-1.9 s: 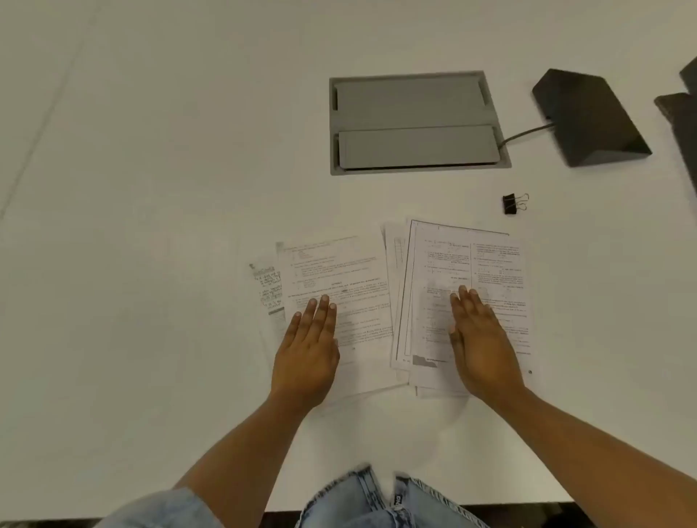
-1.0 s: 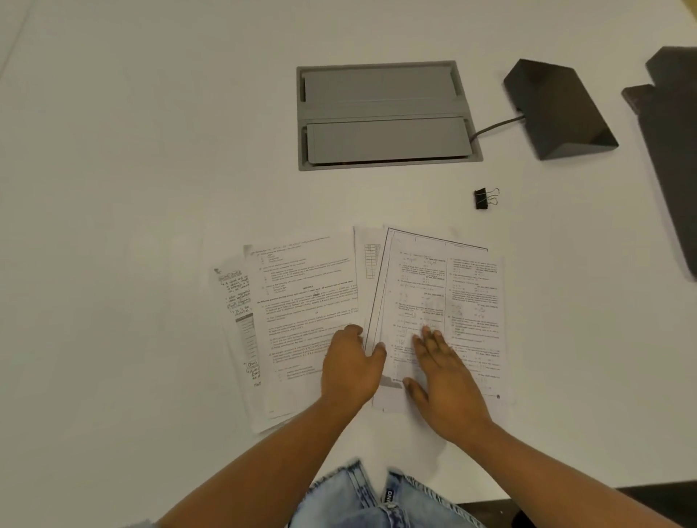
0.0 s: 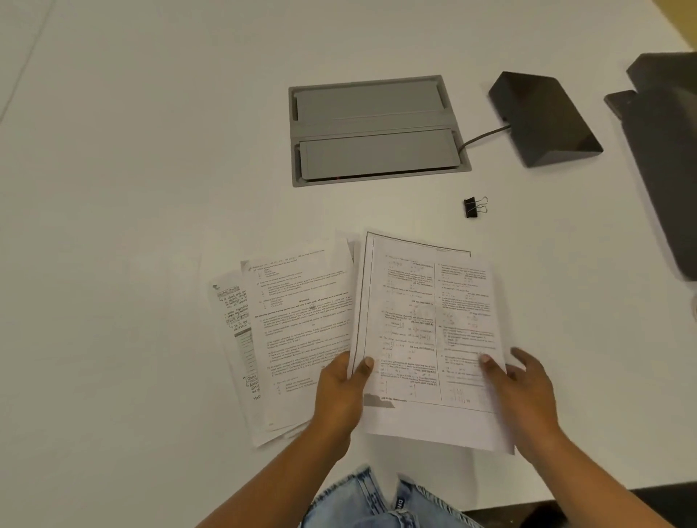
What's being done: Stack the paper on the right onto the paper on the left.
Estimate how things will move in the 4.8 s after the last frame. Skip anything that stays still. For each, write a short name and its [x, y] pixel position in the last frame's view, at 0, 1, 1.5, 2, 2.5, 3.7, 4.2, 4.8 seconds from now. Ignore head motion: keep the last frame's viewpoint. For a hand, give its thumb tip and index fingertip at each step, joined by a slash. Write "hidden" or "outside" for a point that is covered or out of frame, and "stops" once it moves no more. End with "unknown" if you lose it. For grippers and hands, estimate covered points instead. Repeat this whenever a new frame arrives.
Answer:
stack of printed papers: [427, 343] [342, 363] [317, 366] [303, 361] [320, 372] [349, 359] [342, 352] [287, 366]
paper with small printed table: [355, 256] [431, 327] [415, 326] [396, 328] [398, 325] [354, 354] [345, 347] [296, 361]
papers headed Banking System: hidden hidden hidden [426, 327] [426, 327] [426, 327] [426, 327] [413, 343]
left hand: [368, 358]/[373, 349] [282, 376]/[282, 358] [260, 381]/[263, 367] [249, 379]/[254, 367] [265, 386]/[271, 371] [274, 352]/[285, 338] [279, 363]/[285, 341] [234, 383]/[245, 372]
right hand: [481, 355]/[504, 346] [438, 369]/[480, 354] [421, 370]/[467, 352] [442, 351]/[460, 349] [427, 340]/[435, 341] [398, 367]/[400, 339] [424, 348]/[409, 349] [431, 370]/[483, 359]

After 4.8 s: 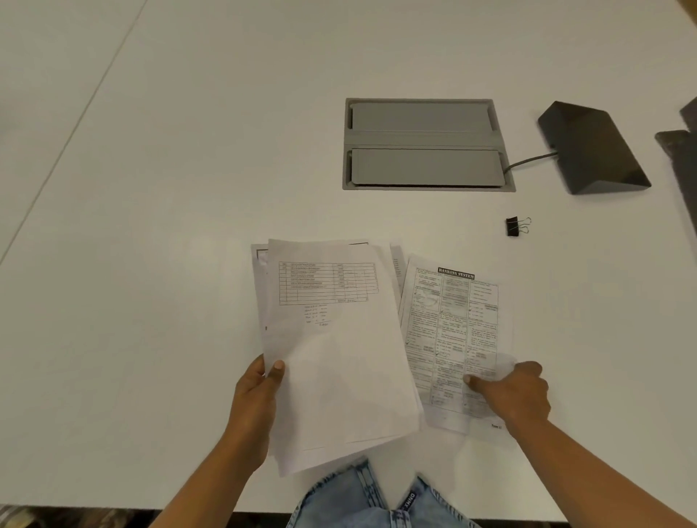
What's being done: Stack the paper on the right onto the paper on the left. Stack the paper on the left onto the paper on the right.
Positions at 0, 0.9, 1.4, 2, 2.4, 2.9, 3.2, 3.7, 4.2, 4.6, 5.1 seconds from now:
stack of printed papers: [332, 351] [334, 345] [326, 342] [333, 340] [381, 342] [406, 331] [410, 286] [415, 308] [410, 334] [453, 338] [456, 338]
papers headed Banking System: [455, 343] [477, 341] [512, 317] [568, 295] [446, 328] [409, 339] [410, 294] [416, 313] [401, 338] [442, 340] [445, 340]
printed exam question papers: [301, 299] [301, 299] [301, 299] [301, 299] [301, 299] [301, 299] [301, 299] [301, 299] [301, 299] [331, 323] [332, 323]
left hand: [280, 361]/[291, 352] [283, 349]/[291, 342] [272, 346]/[280, 338] [280, 344]/[289, 334] [314, 344]/[315, 326] [348, 341]/[351, 325] [364, 326]/[363, 301] [371, 316]/[374, 301] [355, 315]/[360, 316] [344, 360]/[302, 348] [335, 360]/[306, 351]
right hand: [461, 378]/[514, 374] [516, 367]/[519, 366] [546, 360]/[548, 356] [585, 348]/[586, 338] [488, 355]/[484, 338] [440, 377]/[442, 334] [441, 335]/[443, 309] [434, 340]/[433, 313] [470, 360]/[458, 352] [497, 372]/[488, 367] [497, 374]/[492, 368]

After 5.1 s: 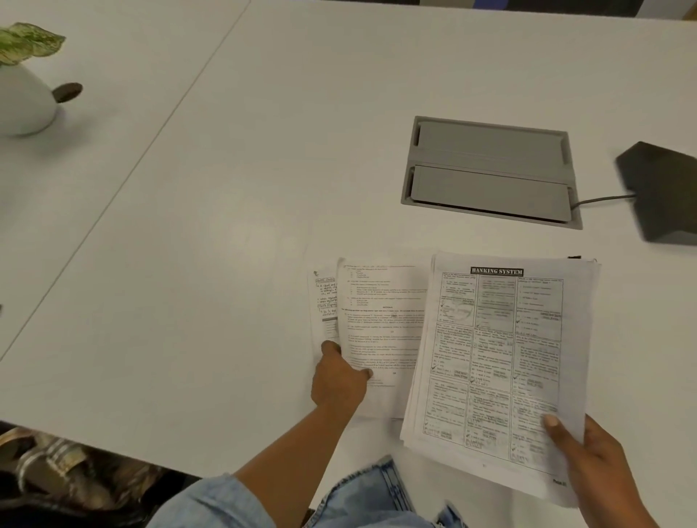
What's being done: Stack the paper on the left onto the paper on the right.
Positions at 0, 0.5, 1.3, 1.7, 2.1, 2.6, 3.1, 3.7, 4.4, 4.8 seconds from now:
stack of printed papers: [503, 370] [495, 381] [497, 385] [499, 383] [504, 374] [452, 350] [440, 344] [489, 325] [492, 334] [482, 336]
papers headed Banking System: [503, 370] [495, 381] [497, 385] [499, 383] [517, 370] hidden hidden hidden hidden hidden
printed exam question papers: [383, 332] [377, 341] [365, 346] [323, 331] [394, 317] [452, 345] [446, 337] [501, 328] [506, 339] [493, 340]
left hand: [373, 368]/[347, 354] [339, 362]/[338, 363] [317, 366]/[309, 356] [274, 351]/[274, 345] [331, 341]/[337, 330] [390, 344]/[393, 340] [402, 342]/[402, 317] [450, 316]/[443, 287] [447, 284]/[449, 279] [426, 328]/[428, 314]
right hand: [544, 416]/[539, 408] [541, 424]/[537, 414] [548, 432]/[543, 424] [548, 428]/[541, 417] [533, 412]/[523, 400] [504, 388]/[489, 371] [520, 372]/[492, 362] [507, 345]/[517, 315] [505, 347]/[512, 318] [504, 364]/[506, 347]

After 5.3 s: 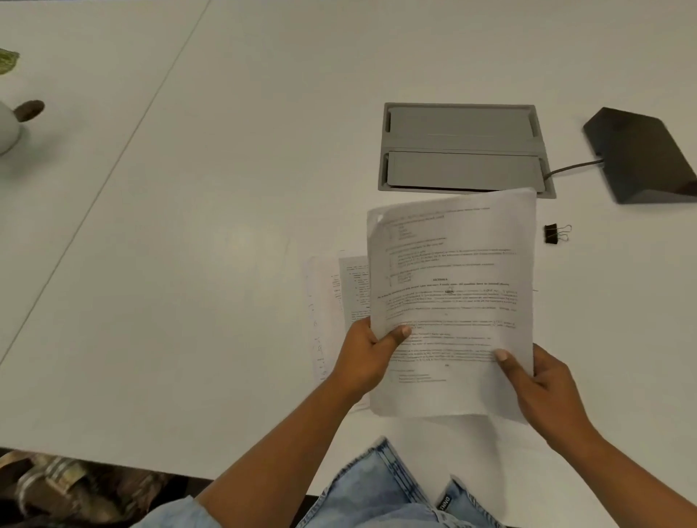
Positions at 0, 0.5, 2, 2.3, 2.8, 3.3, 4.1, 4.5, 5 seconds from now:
stack of printed papers: [452, 305] [509, 322] [508, 330] [515, 332] [523, 340] [527, 342] [516, 341] [522, 342] [489, 334]
printed exam question papers: [452, 305] [509, 322] [508, 330] [515, 332] [523, 340] [527, 342] [516, 341] [522, 342] [489, 334]
papers with two text columns: [318, 316] [318, 316] [317, 304] [320, 301] [322, 303] [327, 308] [332, 313] [341, 324] [297, 329]
left hand: [407, 324]/[406, 308] [368, 340]/[331, 336] [354, 325]/[331, 325] [369, 330]/[338, 324] [371, 334]/[333, 325] [351, 322]/[357, 334] [350, 334]/[337, 329] [339, 319]/[345, 324] [282, 311]/[293, 312]
right hand: [502, 351]/[496, 337] [553, 369]/[546, 363] [546, 375]/[539, 369] [553, 379]/[547, 372] [561, 385]/[557, 379] [565, 386]/[560, 381] [557, 385]/[553, 379] [561, 387]/[557, 381] [534, 373]/[529, 368]

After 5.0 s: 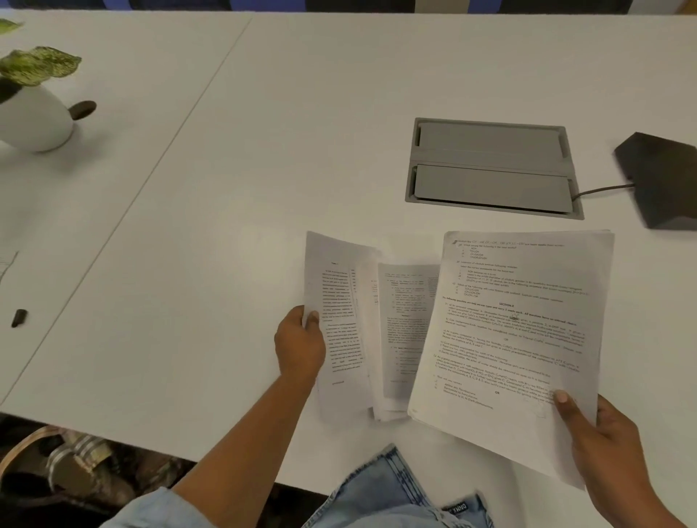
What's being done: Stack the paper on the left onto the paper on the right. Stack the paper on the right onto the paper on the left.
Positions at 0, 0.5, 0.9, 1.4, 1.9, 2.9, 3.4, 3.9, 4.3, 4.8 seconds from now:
stack of printed papers: [514, 348] [487, 340] [420, 343] [426, 335] [445, 302] [440, 319] [351, 332] [356, 351] [339, 357] [317, 356]
printed exam question papers: [514, 348] [487, 340] hidden hidden hidden hidden hidden hidden hidden hidden
papers with two text columns: [341, 324] [280, 306] [418, 335] [427, 324] [445, 302] [440, 319] [351, 332] [356, 351] [339, 357] [317, 356]
question papers with small gray square: hidden hidden [543, 336] [543, 336] [543, 336] [543, 336] [513, 375] [477, 351] [445, 349] [439, 346]
left hand: [311, 311]/[321, 313] [215, 301]/[225, 297] [332, 302]/[354, 307] [355, 302]/[333, 285] [383, 307]/[397, 296] [393, 320]/[398, 310] [316, 339]/[319, 328] [323, 353]/[328, 348] [306, 360]/[309, 356] [285, 359]/[288, 355]
right hand: [560, 391]/[554, 384] [535, 378]/[527, 371] [482, 374]/[467, 370] [480, 368]/[469, 349] [486, 352]/[485, 325] [496, 331]/[477, 321] [518, 416]/[580, 420] [498, 378]/[525, 379] [465, 377]/[498, 364] [465, 379]/[502, 361]

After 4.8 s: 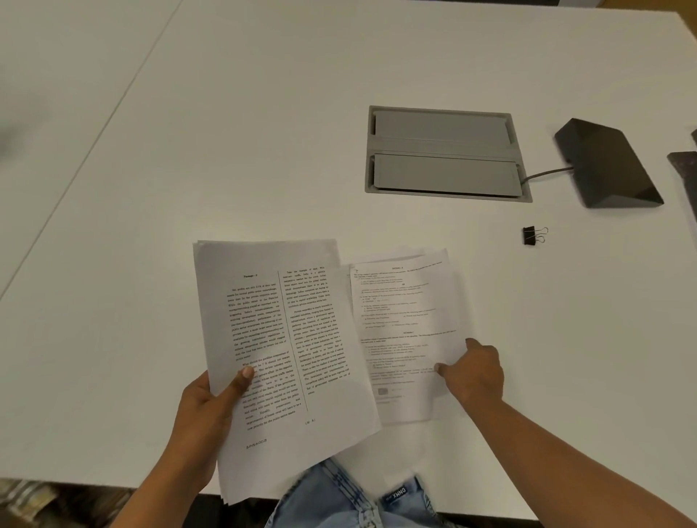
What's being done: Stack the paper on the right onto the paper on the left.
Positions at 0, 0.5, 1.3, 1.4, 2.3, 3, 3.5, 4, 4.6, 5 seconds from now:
stack of printed papers: [285, 361] [277, 366] [286, 347] [293, 345] [412, 310] [413, 320] [368, 332] [286, 348] [309, 339] [301, 335]
papers with two text columns: [285, 361] [277, 366] [286, 347] [293, 345] hidden hidden hidden hidden hidden hidden
question papers with small gray square: [408, 335] [410, 340] [474, 315] [474, 317] [419, 307] [414, 320] [368, 332] [286, 347] [310, 339] [302, 335]
printed papers with diagrams: hidden hidden [367, 321] [367, 321] [367, 321] [367, 321] [382, 325] [394, 329] [429, 321] [435, 319]
left hand: [250, 369]/[253, 364] [242, 374]/[244, 368] [251, 352]/[255, 346] [259, 350]/[262, 345] [348, 345]/[360, 337] [359, 313]/[368, 298] [322, 341]/[328, 332] [244, 367]/[249, 358] [273, 354]/[275, 347] [267, 351]/[270, 345]
right hand: [435, 365]/[468, 344] [438, 365]/[462, 347] [502, 358]/[503, 354] [502, 359]/[502, 353] [432, 342]/[443, 311] [442, 329]/[435, 322] [433, 309]/[413, 312] [404, 383]/[446, 351] [476, 354]/[490, 357] [493, 355]/[487, 361]

